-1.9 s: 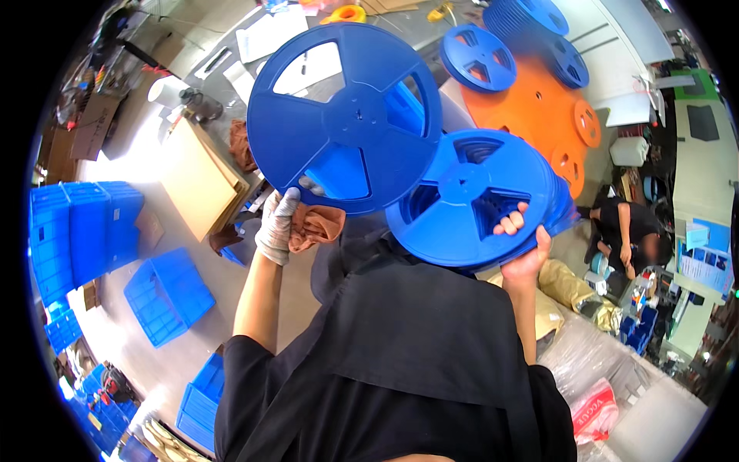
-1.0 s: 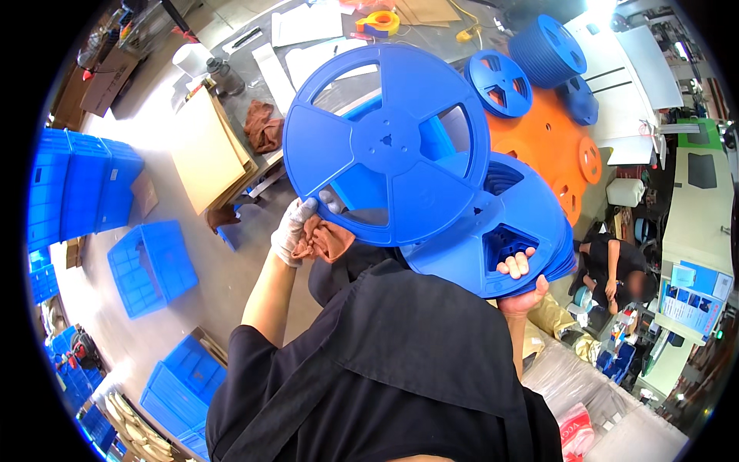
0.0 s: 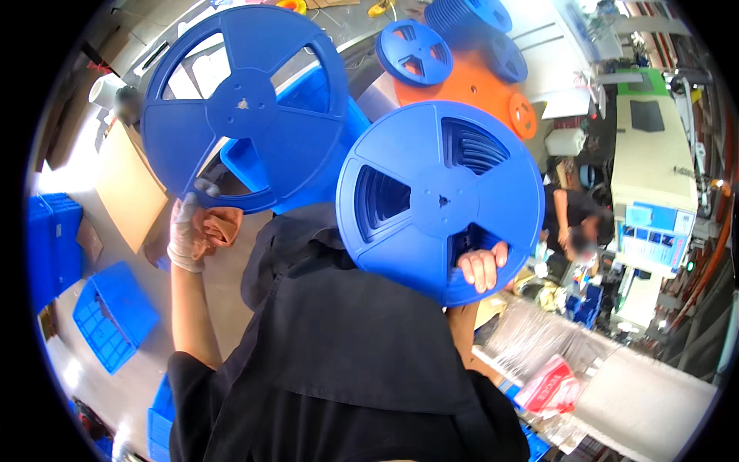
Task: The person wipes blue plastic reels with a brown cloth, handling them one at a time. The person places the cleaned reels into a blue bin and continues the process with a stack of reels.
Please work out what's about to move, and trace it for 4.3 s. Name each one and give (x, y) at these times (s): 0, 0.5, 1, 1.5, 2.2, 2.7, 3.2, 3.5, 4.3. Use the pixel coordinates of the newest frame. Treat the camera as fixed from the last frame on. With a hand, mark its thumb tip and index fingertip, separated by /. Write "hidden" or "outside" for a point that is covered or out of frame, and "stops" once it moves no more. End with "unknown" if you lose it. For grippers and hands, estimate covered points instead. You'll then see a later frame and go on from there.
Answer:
brown cloth: (218, 228) hidden hidden hidden hidden hidden (229, 228) (254, 270) (312, 260)
stack of blue reels: (442, 203) (428, 193) (429, 191) (410, 189) (373, 172) (356, 167) (417, 190) (416, 195) (433, 226)
blue plastic reel: (244, 105) hidden hidden hidden hidden hidden (246, 143) (265, 172) (347, 194)
left hand: (191, 195)/(202, 185) (318, 159)/(328, 165) (334, 149)/(342, 154) (314, 131)/(324, 135) (301, 153)/(310, 156) (304, 162)/(312, 164) (214, 205)/(226, 202) (233, 247)/(243, 239) (302, 239)/(307, 232)
right hand: (509, 285)/(503, 266) (506, 288)/(503, 295) (508, 276)/(502, 280) (499, 248)/(485, 243) (489, 205)/(468, 198) (482, 211)/(452, 197) (493, 223)/(477, 206) (484, 207)/(469, 198) (468, 232)/(448, 225)

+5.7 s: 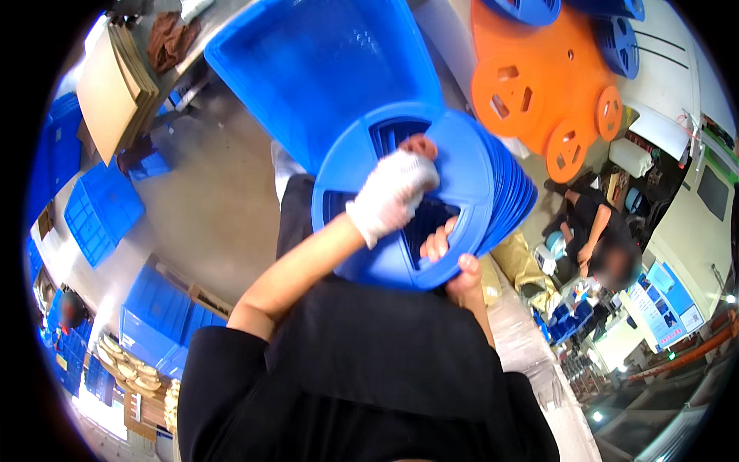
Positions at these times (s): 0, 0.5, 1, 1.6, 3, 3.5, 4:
brown cloth: (418, 148) (302, 203) (262, 180) (314, 142) (472, 181) (492, 179) (554, 247)
stack of blue reels: (433, 196) (426, 176) (440, 189) (434, 171) (468, 223) (505, 234) (544, 275)
blue plastic reel: (404, 194) (418, 157) (314, 95) (302, 108) stops
blue plastic reel: hidden hidden (427, 177) (432, 161) (463, 207) (501, 225) (554, 260)
left hand: (420, 185)/(433, 183) (302, 159)/(324, 158) (257, 139)/(262, 138) (304, 129)/(300, 130) (445, 211)/(473, 200) (468, 205)/(485, 195) (530, 258)/(544, 257)
right hand: (464, 261)/(449, 227) (491, 237)/(471, 209) (497, 221)/(478, 203) (496, 215)/(478, 203) (477, 264)/(460, 246) (494, 265)/(483, 250) (534, 289)/(533, 276)

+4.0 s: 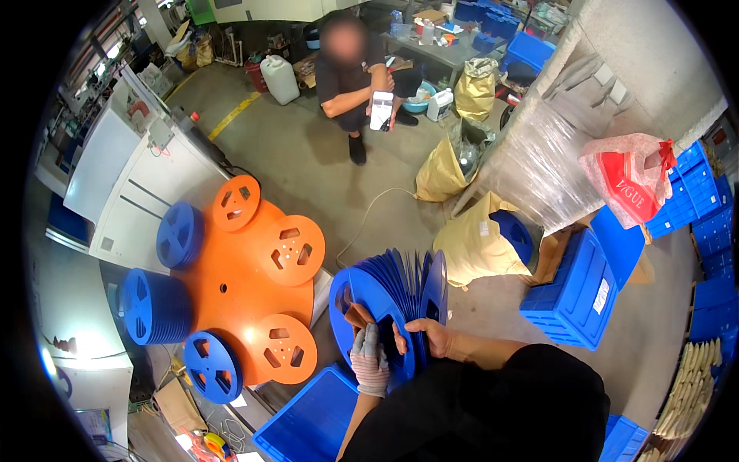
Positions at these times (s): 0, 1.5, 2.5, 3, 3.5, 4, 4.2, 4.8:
brown cloth: (357, 314) (331, 185) (331, 238) (357, 376) (365, 397) (374, 418) (368, 441) (373, 455)
stack of blue reels: (389, 314) (365, 162) (364, 198) (341, 330) (318, 342) (309, 347) (302, 366) (301, 412)
blue plastic reel: (364, 323) (345, 169) (346, 217) (342, 349) (311, 347) (305, 348) (302, 366) (296, 424)
left hand: (378, 345)/(372, 324) (348, 193)/(339, 190) (367, 258)/(350, 245) (350, 376)/(345, 372) (394, 377)/(364, 375) (377, 389)/(364, 382) (374, 412)/(362, 406) (360, 449)/(347, 444)
right hand: (407, 327)/(395, 332) (370, 170)/(367, 178) (379, 211)/(373, 221) (373, 282)/(365, 300) (311, 273)/(312, 288) (302, 272)/(307, 290) (305, 296)/(306, 314) (283, 380)/(286, 384)

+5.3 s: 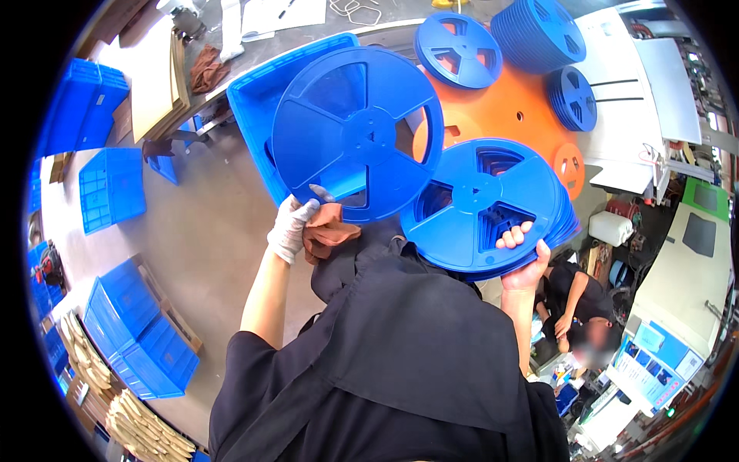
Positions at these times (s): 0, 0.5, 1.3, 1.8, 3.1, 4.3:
brown cloth: (329, 231) (309, 228) (326, 205) (337, 227) hidden (314, 169)
stack of blue reels: (490, 208) (470, 208) (459, 225) (465, 215) (461, 213) (423, 212)
blue plastic reel: (365, 135) (328, 132) (334, 145) (423, 184) (449, 205) (314, 151)
blue plastic reel: (478, 196) (463, 197) (449, 218) hidden hidden (408, 208)
left hand: (319, 202)/(322, 193) (293, 200)/(298, 192) (316, 184)/(318, 180) (341, 203)/(355, 206) (374, 180)/(370, 190) (310, 170)/(308, 170)
right hand: (543, 243)/(526, 227) (532, 242)/(515, 230) (512, 260)/(495, 248) (534, 255)/(497, 231) (511, 272)/(499, 248) (462, 239)/(450, 235)

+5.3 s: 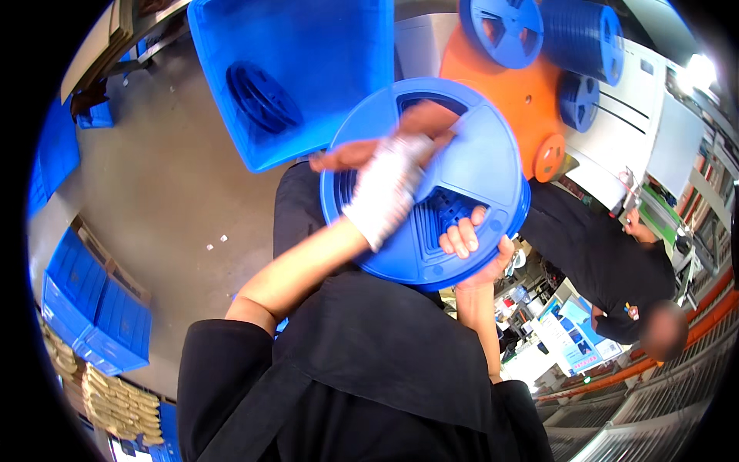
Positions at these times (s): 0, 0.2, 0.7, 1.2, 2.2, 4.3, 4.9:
brown cloth: (404, 133) (438, 155) (330, 135) (346, 163) (318, 236) (449, 160) (393, 155)
stack of blue reels: (425, 182) (441, 199) (474, 208) (474, 217) (471, 216) (466, 202) (496, 195)
blue plastic reel: (420, 176) (432, 201) (483, 219) (485, 229) (374, 115) (288, 107) (288, 107)
blue plastic reel: hidden hidden hidden hidden (472, 204) (459, 199) (499, 185)
left hand: (415, 169)/(422, 144) (419, 175)/(432, 158) (324, 180)/(343, 154) (360, 220)/(388, 217) (317, 198)/(322, 184) (442, 191)/(453, 171) (381, 194)/(417, 181)
right hand: (509, 237)/(481, 221) (517, 256)/(489, 239) (544, 295)/(530, 279) (537, 296)/(525, 282) (531, 268)/(518, 246) (509, 268)/(497, 246) (553, 249)/(541, 232)

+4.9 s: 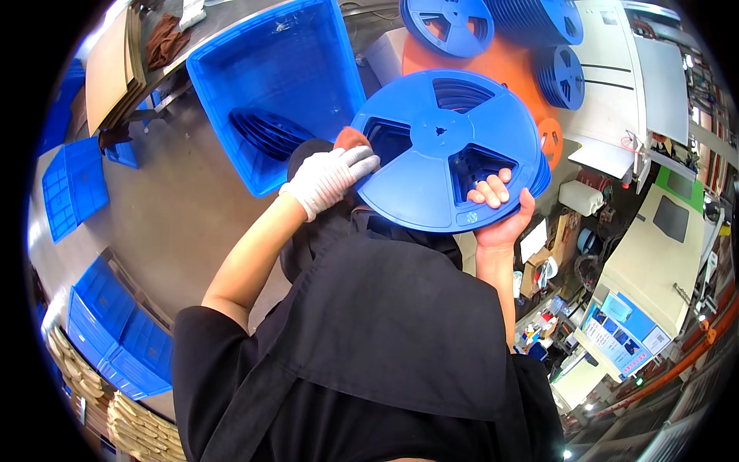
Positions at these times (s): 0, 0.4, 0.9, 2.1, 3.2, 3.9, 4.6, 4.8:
brown cloth: (350, 142) (306, 204) (285, 195) (313, 147) (408, 124) (348, 165) (340, 217) (320, 212)
stack of blue reels: (447, 150) (447, 158) (435, 158) (413, 175) (436, 170) (453, 190) (473, 186) (464, 195)
blue plastic reel: (441, 136) (357, 84) (299, 91) (297, 120) (296, 131) (296, 131) hidden hidden
blue plastic reel: hidden (433, 146) (423, 147) (397, 175) (422, 166) (444, 181) (378, 116) (361, 99)
left hand: (348, 179)/(376, 160) (309, 171)/(317, 158) (269, 171)/(286, 161) (299, 139)/(295, 140) (411, 158)/(431, 139) (344, 167)/(363, 150) (336, 190)/(344, 181) (300, 172)/(312, 162)
right hand: (529, 191)/(509, 177) (520, 174)/(496, 161) (505, 185)/(489, 173) (462, 209)/(449, 200) (484, 235)/(469, 219) (524, 254)/(509, 242) (515, 192)/(496, 180) (509, 207)/(495, 197)

